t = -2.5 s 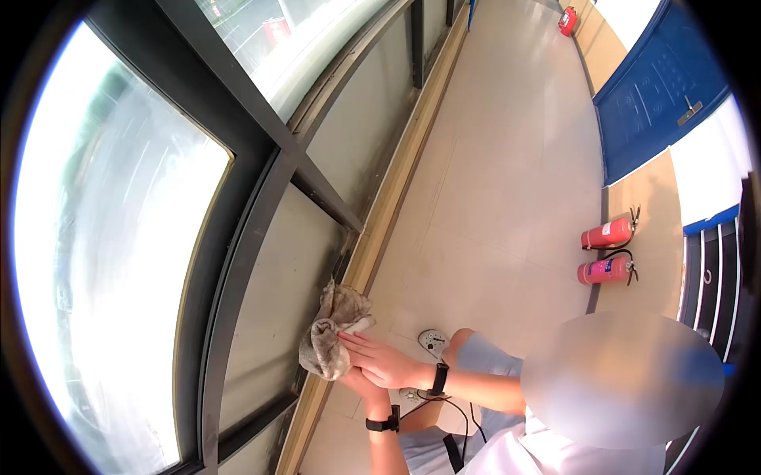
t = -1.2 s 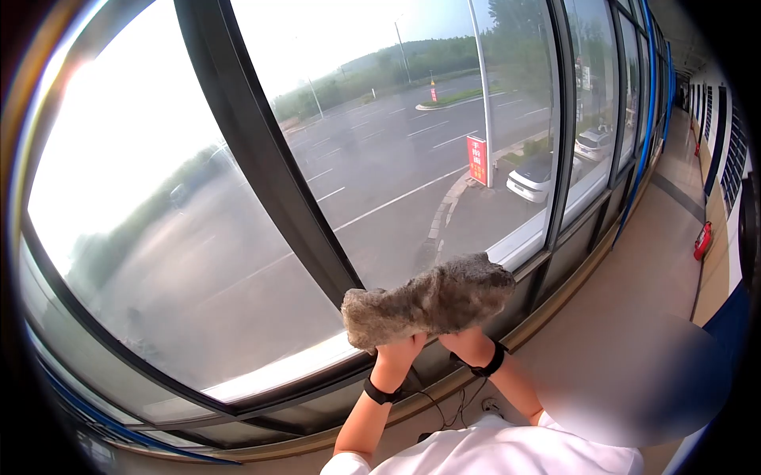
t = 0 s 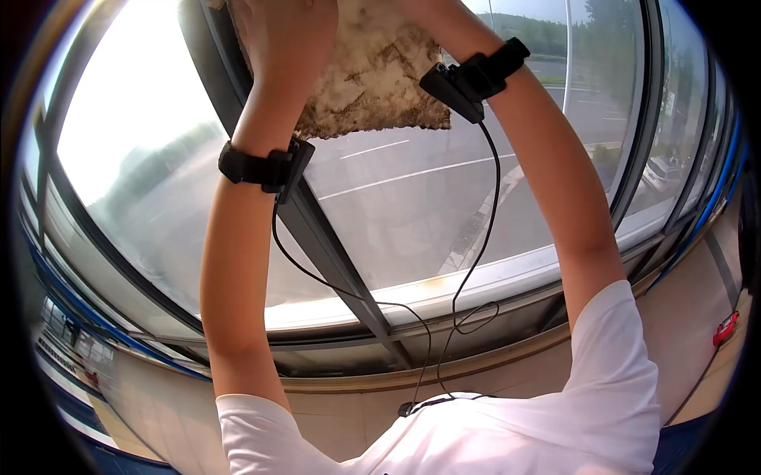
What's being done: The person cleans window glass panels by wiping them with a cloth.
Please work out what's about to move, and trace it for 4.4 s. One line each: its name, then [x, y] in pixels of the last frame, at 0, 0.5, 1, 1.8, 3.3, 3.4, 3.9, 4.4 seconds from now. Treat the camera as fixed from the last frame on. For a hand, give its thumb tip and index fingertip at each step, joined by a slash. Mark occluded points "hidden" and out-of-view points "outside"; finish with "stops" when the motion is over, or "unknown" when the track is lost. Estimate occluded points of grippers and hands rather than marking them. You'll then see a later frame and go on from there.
dirty gray-brown cloth: [371, 71] outside [367, 85] [419, 278] [387, 246] [397, 273] [414, 316] [413, 301]
left hand: outside outside [335, 98]/[312, 99] [408, 296]/[400, 300] [387, 270]/[381, 266] [398, 289]/[392, 289] [414, 331]/[404, 320] [399, 305]/[392, 300]
right hand: outside outside [367, 103]/[378, 57] [421, 289]/[422, 266] [388, 268]/[394, 245] [400, 289]/[401, 268] [414, 328]/[420, 313] [422, 309]/[423, 310]

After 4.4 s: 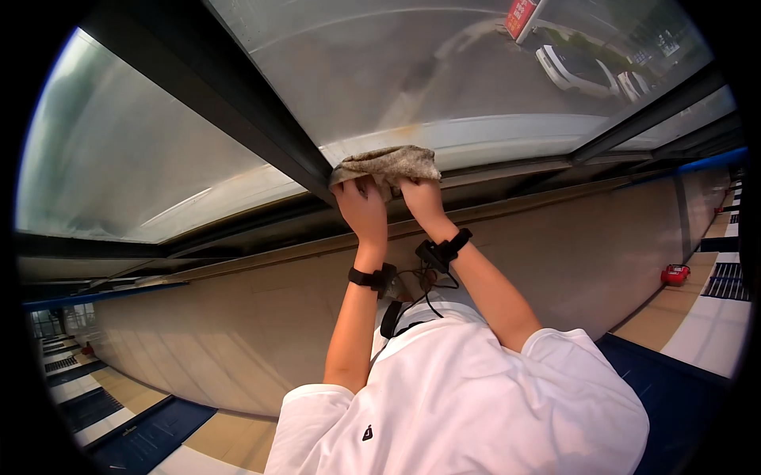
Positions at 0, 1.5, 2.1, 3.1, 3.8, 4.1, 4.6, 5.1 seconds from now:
dirty gray-brown cloth: [386, 166] [375, 136] [369, 88] [188, 139] [258, 199] [284, 190] [358, 172] [343, 197]
left hand: [368, 174]/[357, 166] [338, 139]/[329, 146] [368, 104]/[360, 113] [174, 172]/[180, 169] [266, 197]/[248, 187] [291, 201]/[286, 183] [361, 193]/[363, 184] [351, 216]/[351, 204]
right hand: [398, 176]/[398, 177] [405, 145]/[406, 128] [394, 93]/[415, 63] [191, 174]/[186, 157] [289, 211]/[289, 210] [303, 196]/[298, 183] [357, 185]/[361, 168] [305, 242]/[312, 222]

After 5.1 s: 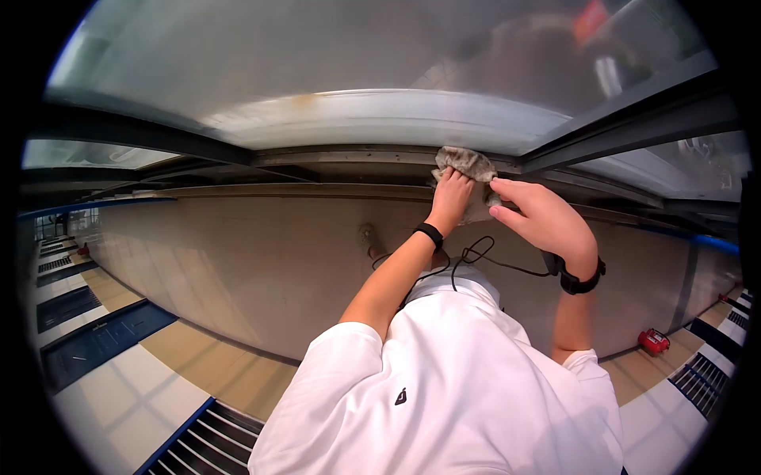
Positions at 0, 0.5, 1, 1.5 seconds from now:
dirty gray-brown cloth: [465, 167] [476, 155] stops
left hand: [467, 190]/[471, 178] [476, 184]/[486, 167] [475, 175]/[483, 156] [475, 176]/[481, 161]
right hand: [494, 213]/[498, 193] [330, 424]/[280, 388] outside/[288, 446] outside

